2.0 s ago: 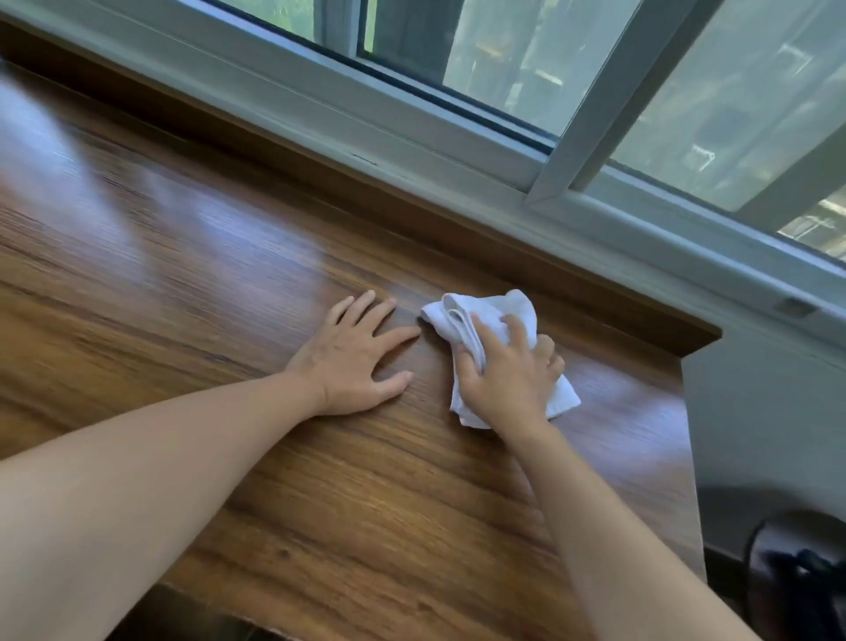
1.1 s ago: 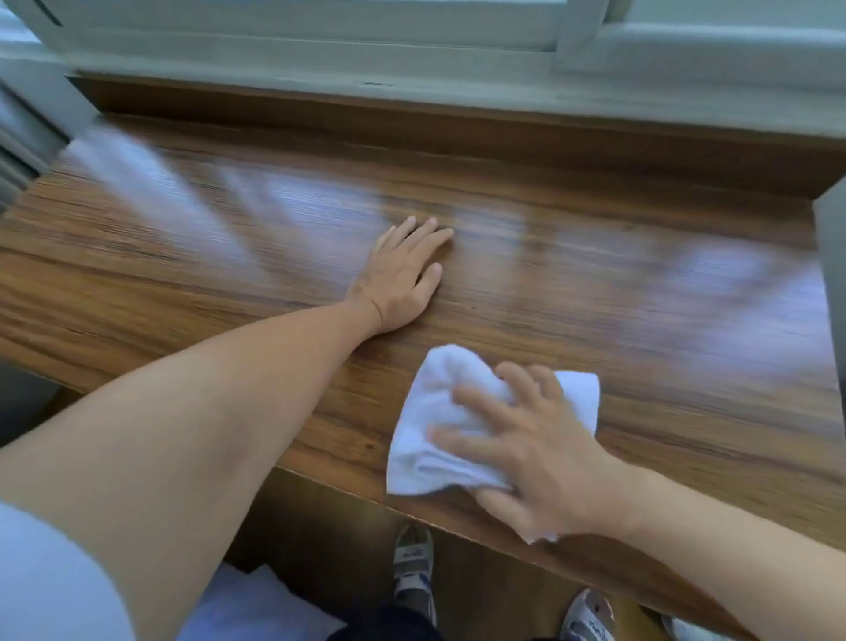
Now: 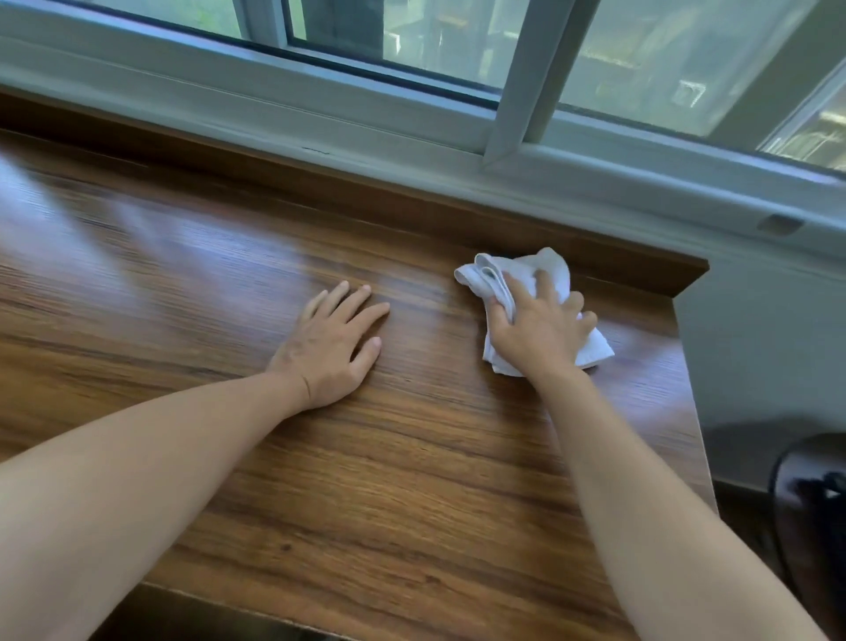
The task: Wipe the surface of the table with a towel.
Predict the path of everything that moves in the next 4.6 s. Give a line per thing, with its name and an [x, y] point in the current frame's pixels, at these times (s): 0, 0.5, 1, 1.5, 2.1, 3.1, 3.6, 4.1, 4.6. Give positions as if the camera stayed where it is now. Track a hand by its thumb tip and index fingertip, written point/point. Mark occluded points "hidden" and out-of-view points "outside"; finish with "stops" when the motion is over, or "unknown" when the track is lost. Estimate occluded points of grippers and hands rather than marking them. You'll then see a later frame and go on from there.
white towel: [531, 311] [447, 511] [608, 512] [570, 312] [538, 378] [512, 577] [570, 322] [546, 561] [633, 329]
left hand: [376, 337]/[384, 304] [366, 335]/[382, 306] [450, 356]/[441, 317] [465, 365]/[462, 318] [450, 355]/[456, 321] [447, 355]/[450, 315] stops
right hand: [496, 302]/[505, 281] [421, 577]/[404, 510] [574, 500]/[582, 448] [531, 297]/[546, 277] [519, 415]/[504, 373] outside/[469, 589] [537, 312]/[542, 295] [543, 632]/[505, 569] [603, 307]/[619, 297]

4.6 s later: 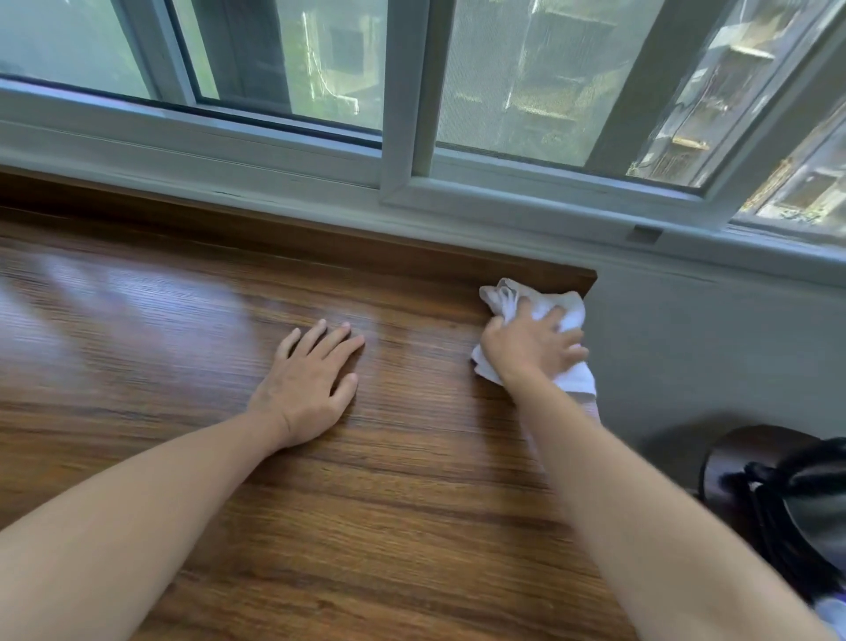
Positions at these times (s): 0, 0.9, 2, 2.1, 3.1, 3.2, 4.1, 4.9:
white towel: [537, 338] [493, 352] [489, 428] [491, 468] [562, 360] [565, 385] [614, 494] [518, 450]
left hand: [353, 372]/[361, 334] [356, 372]/[362, 337] [377, 391]/[390, 352] [380, 391]/[402, 352] [431, 390]/[433, 350] [432, 390]/[434, 349] [433, 391]/[434, 352] [415, 368]/[412, 348]
right hand: [505, 320]/[523, 310] [473, 359]/[472, 327] [473, 468]/[455, 419] [481, 519]/[455, 460] [543, 373]/[535, 344] [548, 407]/[534, 371] [603, 505]/[583, 446] [496, 490]/[475, 443]

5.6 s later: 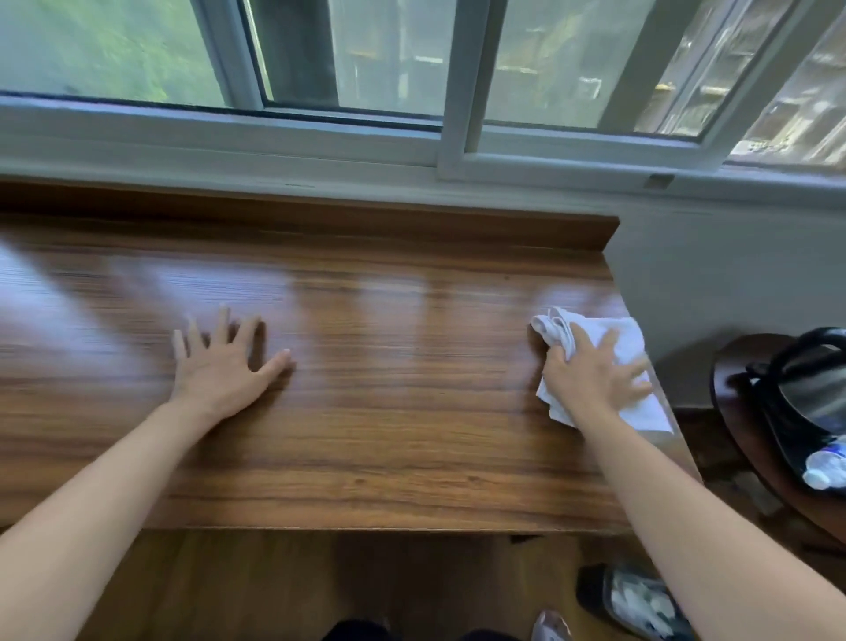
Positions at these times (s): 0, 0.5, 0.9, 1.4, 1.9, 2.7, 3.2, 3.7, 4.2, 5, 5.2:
white towel: [601, 370] [398, 351] [262, 347] [91, 338] [103, 291] [44, 243] [92, 259] [214, 264] [197, 262] stops
left hand: [287, 351]/[259, 317] [224, 340]/[216, 327] [138, 311]/[152, 312] [92, 271]/[67, 291] [55, 237]/[23, 236] outside [48, 261]/[69, 222] [166, 259]/[176, 226] [170, 265]/[180, 225] [184, 222]/[198, 190] [219, 243]/[236, 219]
right hand: [562, 350]/[572, 335] [347, 350]/[358, 316] [204, 361]/[208, 331] [67, 309]/[93, 283] [147, 262]/[153, 261] [87, 211]/[56, 190] [87, 249]/[120, 211] [226, 258]/[242, 232] [190, 264]/[209, 231] [216, 226]/[256, 215] [241, 262]/[283, 250]

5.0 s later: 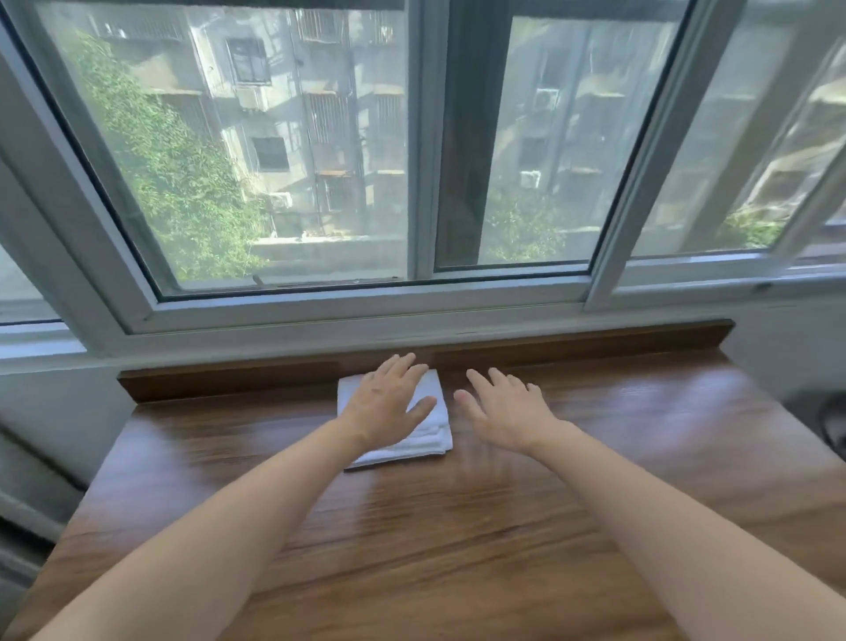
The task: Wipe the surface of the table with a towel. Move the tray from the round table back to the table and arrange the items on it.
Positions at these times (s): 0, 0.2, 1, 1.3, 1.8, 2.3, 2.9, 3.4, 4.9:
left hand: [432, 394]/[422, 360] [480, 411]/[470, 383] [770, 497]/[728, 462] outside outside outside outside outside outside
right hand: [461, 393]/[471, 373] [505, 426]/[515, 404] [795, 521]/[785, 504] outside outside outside outside outside outside

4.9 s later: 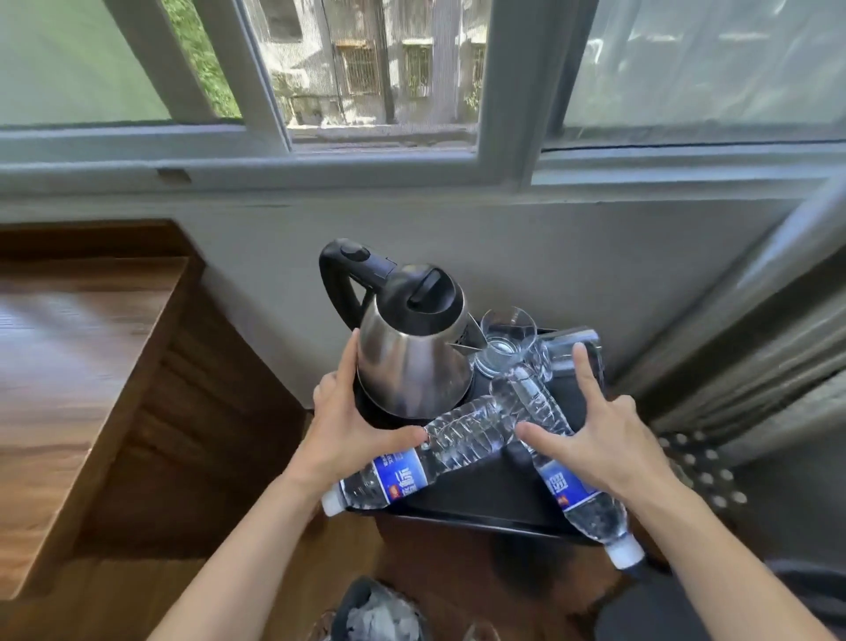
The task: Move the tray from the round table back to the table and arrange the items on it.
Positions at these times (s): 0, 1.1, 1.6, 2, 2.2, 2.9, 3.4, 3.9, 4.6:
black tray: [473, 443] outside outside outside outside outside outside outside outside
clear drinking glass: [566, 352] outside outside outside outside outside outside outside outside
left hand: [427, 431]/[366, 327] outside outside outside outside outside outside outside outside
right hand: [516, 426]/[582, 339] outside outside outside outside outside outside outside outside

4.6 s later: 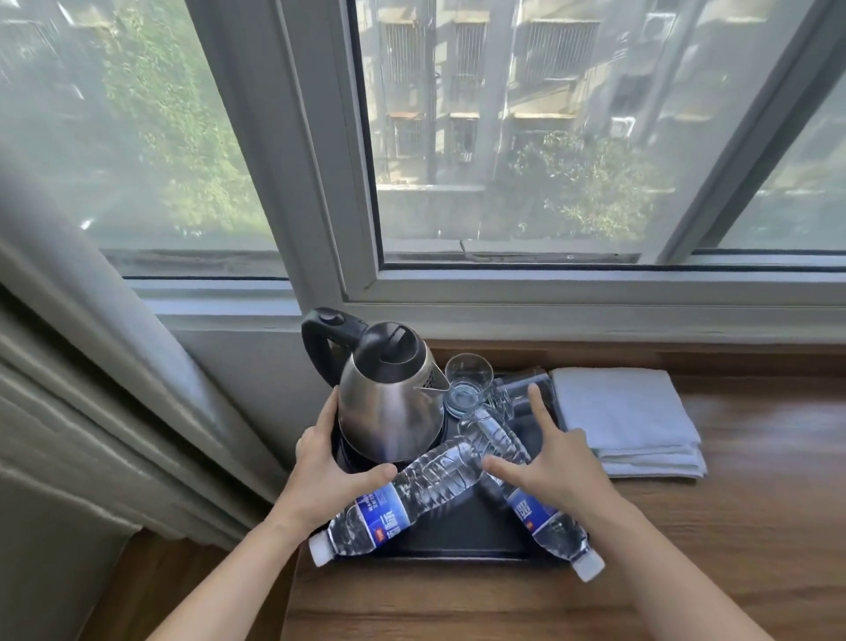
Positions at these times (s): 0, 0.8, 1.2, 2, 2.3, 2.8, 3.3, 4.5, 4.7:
clear drinking glass: [521, 397] [519, 395] [517, 399] [520, 393] [526, 390] [550, 357] [575, 349] [536, 381] [533, 379]
left hand: [397, 469]/[345, 384] [401, 473]/[340, 380] [385, 457]/[332, 401] [539, 433]/[510, 375] [524, 411]/[485, 369] [589, 385]/[513, 349] [599, 373]/[545, 303] [495, 351]/[533, 381] [502, 339]/[540, 378]
right hand: [478, 462]/[531, 379] [475, 455]/[535, 377] [516, 438]/[557, 434] [541, 423]/[521, 364] [558, 418]/[542, 381] [563, 385]/[563, 324] [591, 379]/[593, 288] [546, 406]/[520, 351] [542, 403]/[518, 350]

